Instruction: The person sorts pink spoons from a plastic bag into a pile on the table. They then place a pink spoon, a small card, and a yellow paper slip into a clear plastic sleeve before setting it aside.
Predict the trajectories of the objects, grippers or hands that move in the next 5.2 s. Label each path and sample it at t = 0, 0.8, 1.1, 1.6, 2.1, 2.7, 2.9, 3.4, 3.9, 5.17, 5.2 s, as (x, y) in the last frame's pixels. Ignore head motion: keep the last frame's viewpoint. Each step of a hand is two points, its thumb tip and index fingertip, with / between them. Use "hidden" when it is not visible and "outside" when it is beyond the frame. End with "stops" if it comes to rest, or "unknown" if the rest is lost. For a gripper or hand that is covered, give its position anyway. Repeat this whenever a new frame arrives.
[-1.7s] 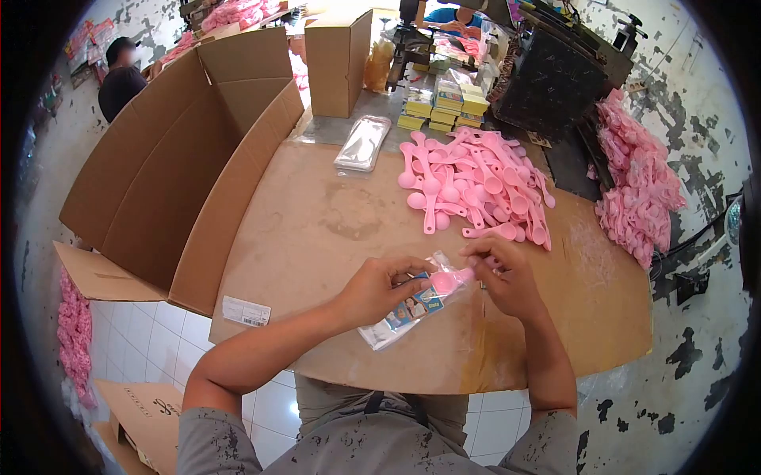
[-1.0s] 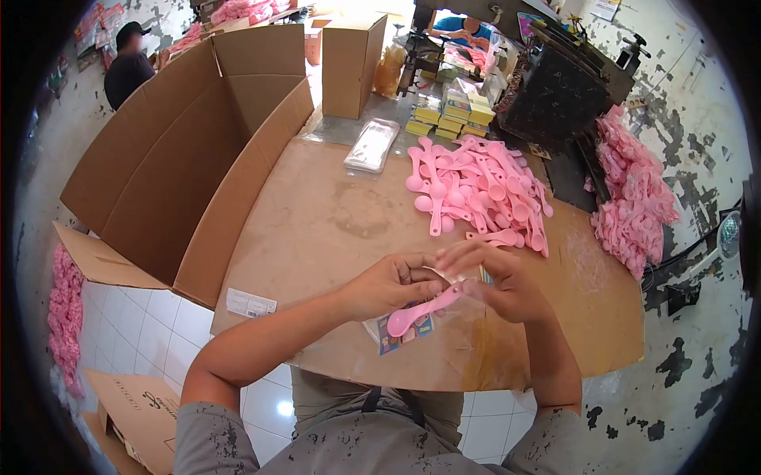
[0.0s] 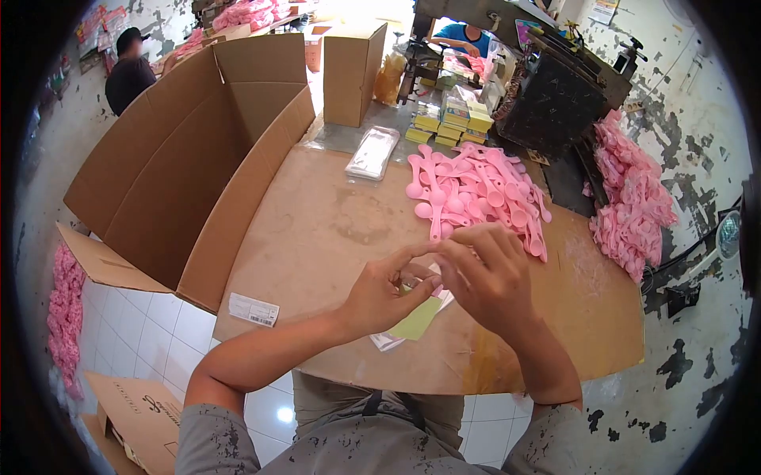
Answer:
clear plastic sleeve: (419, 305) (413, 313) (419, 321) (414, 320) (420, 301) (421, 303) (424, 306) (431, 300) stops
blue picture card with yellow back: (416, 318) (408, 324) (412, 335) (408, 332) (417, 307) (420, 309) (423, 312) (431, 307) stops
left hand: (434, 283)/(436, 250) (434, 290)/(445, 256) (438, 303)/(448, 263) (437, 300)/(452, 267) (434, 269)/(438, 261) (431, 274)/(432, 271) (433, 279)/(435, 272) (427, 279)/(433, 272) (426, 274)/(433, 266) (417, 273)/(431, 264) (417, 273)/(431, 264)
right hand: (450, 261)/(448, 245) (531, 265)/(534, 257) (460, 278)/(462, 266) (519, 256)/(522, 254) (601, 286)/(602, 276) (437, 288)/(433, 265) (442, 291)/(438, 274) (451, 286)/(447, 276) (458, 284)/(454, 273) stops

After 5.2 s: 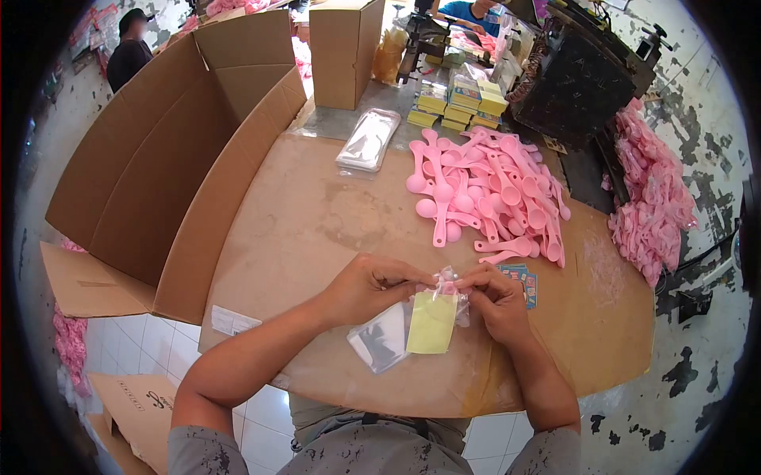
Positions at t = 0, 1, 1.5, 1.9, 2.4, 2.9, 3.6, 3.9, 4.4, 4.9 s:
clear plastic sleeve: (433, 316) (433, 317) (441, 302) (234, 119) hidden hidden hidden hidden hidden hidden
blue picture card with yellow back: (432, 322) (431, 323) (440, 310) (236, 115) hidden hidden hidden hidden hidden hidden
pink plastic spoon: hidden (447, 288) (458, 273) hidden hidden hidden hidden hidden hidden hidden
blue picture card with yellow back: (520, 285) (520, 285) (520, 285) (520, 285) (512, 286) (493, 294) (470, 294) (472, 292) (481, 278) (482, 286)
left hand: (415, 290)/(432, 280) (421, 287)/(430, 281) (432, 291)/(438, 274) (290, 168)/(302, 152) (422, 305)/(423, 281) (421, 294)/(420, 283) (419, 288)/(419, 275) (415, 285)/(417, 267) (434, 314)/(436, 266) (436, 318)/(438, 314)
right hand: (463, 294)/(456, 285) (461, 295)/(457, 277) (459, 303)/(458, 271) (509, 280)/(508, 255) (514, 290)/(513, 270) (500, 284)/(507, 279) (483, 301)/(474, 279) (488, 297)/(477, 276) (497, 286)/(509, 257) (499, 287)/(509, 260)

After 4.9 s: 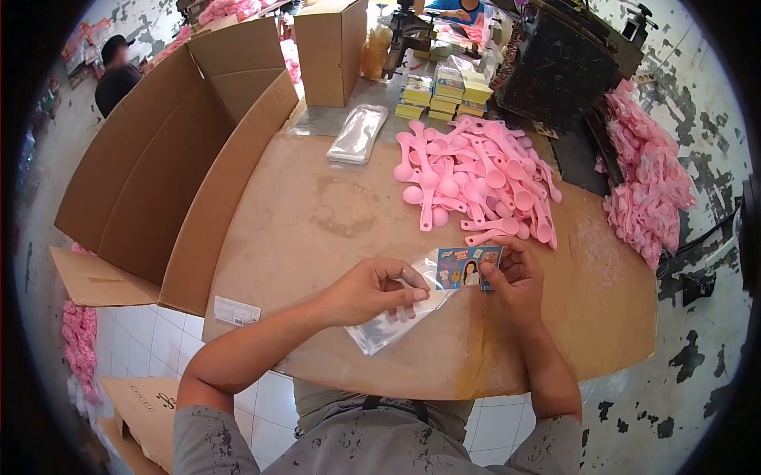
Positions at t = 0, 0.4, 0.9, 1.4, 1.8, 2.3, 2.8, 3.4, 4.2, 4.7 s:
clear plastic sleeve: (402, 303) (404, 303) (417, 304) (405, 311) (405, 310) (412, 314) (413, 322) (408, 317) (407, 321) (411, 310)
blue picture card with yellow back: (468, 267) (469, 267) (433, 295) (412, 308) (412, 304) (411, 319) (430, 310) (425, 316) (405, 327) (413, 313)
pink plastic spoon: hidden (488, 225) (488, 225) (486, 231) (482, 252) (448, 267) (407, 335) (393, 335) hidden hidden
left hand: (421, 297)/(425, 295) (422, 293)/(422, 297) (427, 305)/(430, 296) (426, 298)/(432, 287) (424, 292)/(431, 280) (424, 291)/(435, 284) (422, 297)/(439, 265) (419, 296)/(435, 283) (415, 299)/(426, 262) (413, 275)/(424, 247)
right hand: (483, 266)/(492, 239) (485, 265)/(495, 239) (456, 288)/(461, 276) (492, 241)/(493, 226) (483, 259)/(486, 223) (457, 261)/(475, 225) (454, 303)/(448, 296) (446, 293)/(445, 278) (475, 250)/(478, 237) (624, 267)/(624, 254)

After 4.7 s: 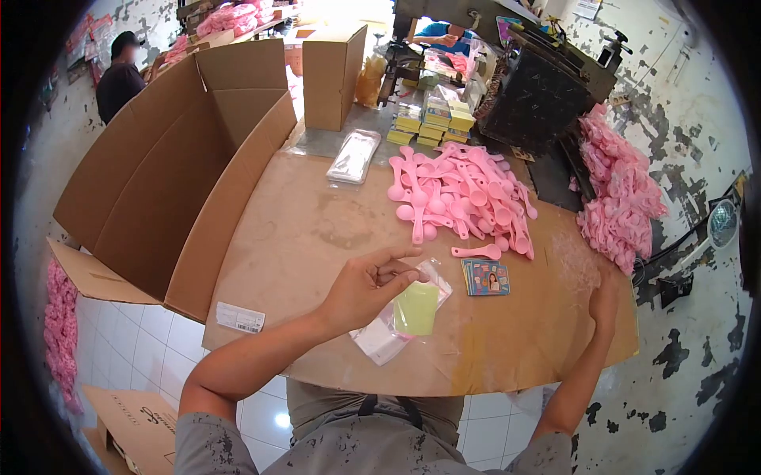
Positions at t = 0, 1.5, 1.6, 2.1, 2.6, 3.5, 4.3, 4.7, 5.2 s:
clear plastic sleeve: (415, 304) (425, 295) (426, 296) (426, 290) (233, 145) hidden hidden hidden hidden
blue picture card with yellow back: (415, 309) (424, 298) (425, 300) (426, 288) (226, 148) hidden hidden hidden hidden
pink plastic spoon: hidden (414, 324) (414, 327) (419, 320) (258, 134) hidden hidden hidden hidden
clear plastic sleeve: hidden hidden hidden (418, 317) (418, 317) (405, 310) stops
blue picture card with yellow back: (489, 279) (489, 279) (489, 279) (489, 279) (489, 279) (454, 309) (436, 284) (433, 268) (416, 297)
left hand: (415, 275)/(421, 253) (410, 278)/(419, 267) (409, 277)/(419, 267) (407, 270)/(415, 259) (273, 189)/(309, 158) (407, 277)/(403, 270) (419, 287)/(420, 266) (416, 284)/(418, 262) (417, 284)/(422, 269)
right hand: (597, 270)/(596, 259) (449, 280)/(442, 271) (452, 280)/(443, 272) (442, 290)/(437, 269) (494, 262)/(492, 242) (452, 296)/(443, 290) (444, 268)/(443, 258) (437, 273)/(437, 264) (481, 245)/(481, 239)

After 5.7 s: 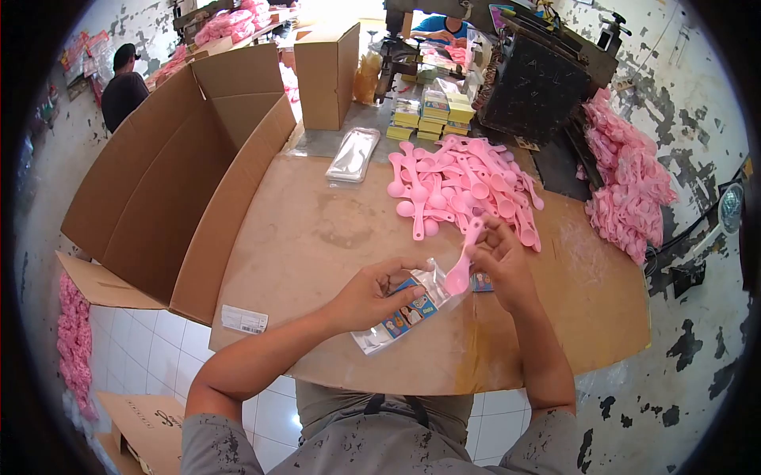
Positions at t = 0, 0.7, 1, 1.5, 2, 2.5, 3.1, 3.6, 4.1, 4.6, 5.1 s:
clear plastic sleeve: (402, 311) (400, 310) (404, 312) (406, 311) (409, 301) (401, 316) (406, 309) (415, 299) (412, 296) (413, 299) (417, 302)
blue picture card with yellow back: (408, 309) (400, 315) (404, 320) (401, 321) (401, 324) (400, 327) (405, 312) (414, 301) (411, 302) (410, 305) (416, 306)
pink plastic spoon: (465, 256) (463, 256) (449, 265) (405, 310) (418, 293) hidden hidden hidden hidden hidden hidden
left hand: (419, 293)/(431, 270) (418, 288)/(421, 289) (421, 294)/(425, 290) (421, 288)/(431, 287) (420, 314)/(436, 274) (413, 292)/(421, 256) (412, 276)/(420, 252) (408, 265)/(418, 260) (408, 270)/(416, 270) stops
right hand: (468, 250)/(475, 217) (467, 256)/(483, 217) (453, 264)/(466, 227) (461, 261)/(449, 250) (458, 274)/(457, 265) (431, 269)/(428, 252) (587, 261)/(584, 262) (592, 257)/(595, 243) (587, 219)/(579, 216) (601, 234)/(603, 236) (460, 280)/(457, 263)

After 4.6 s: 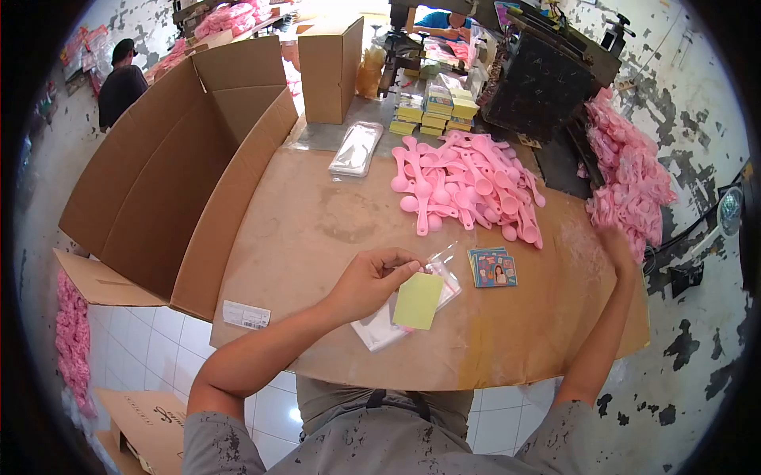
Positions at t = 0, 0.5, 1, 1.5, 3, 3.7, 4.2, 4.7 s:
clear plastic sleeve: (421, 294) (423, 297) (424, 287) (432, 290) (216, 155) hidden hidden hidden
blue picture card with yellow back: (417, 300) (422, 301) (423, 290) (431, 293) (216, 155) hidden hidden hidden
clear plastic sleeve: hidden hidden hidden (389, 318) (389, 318) (411, 300) (405, 299) (414, 301)
blue picture card with yellow back: (495, 268) (495, 268) (495, 268) (495, 268) (495, 268) (495, 269) (446, 302) (467, 253)
left hand: (415, 267)/(423, 267) (418, 266)/(426, 264) (414, 263)/(420, 257) (415, 269)/(427, 259) (403, 263)/(401, 239) (408, 277)/(409, 267) (404, 262)/(406, 253) (418, 277)/(419, 250)
right hand: (602, 232)/(603, 235) (466, 276)/(462, 259) (444, 265)/(437, 256) (458, 269)/(449, 264) (503, 260)/(501, 246) (499, 263)/(501, 251) (451, 293)/(446, 286) (474, 249)/(473, 233)

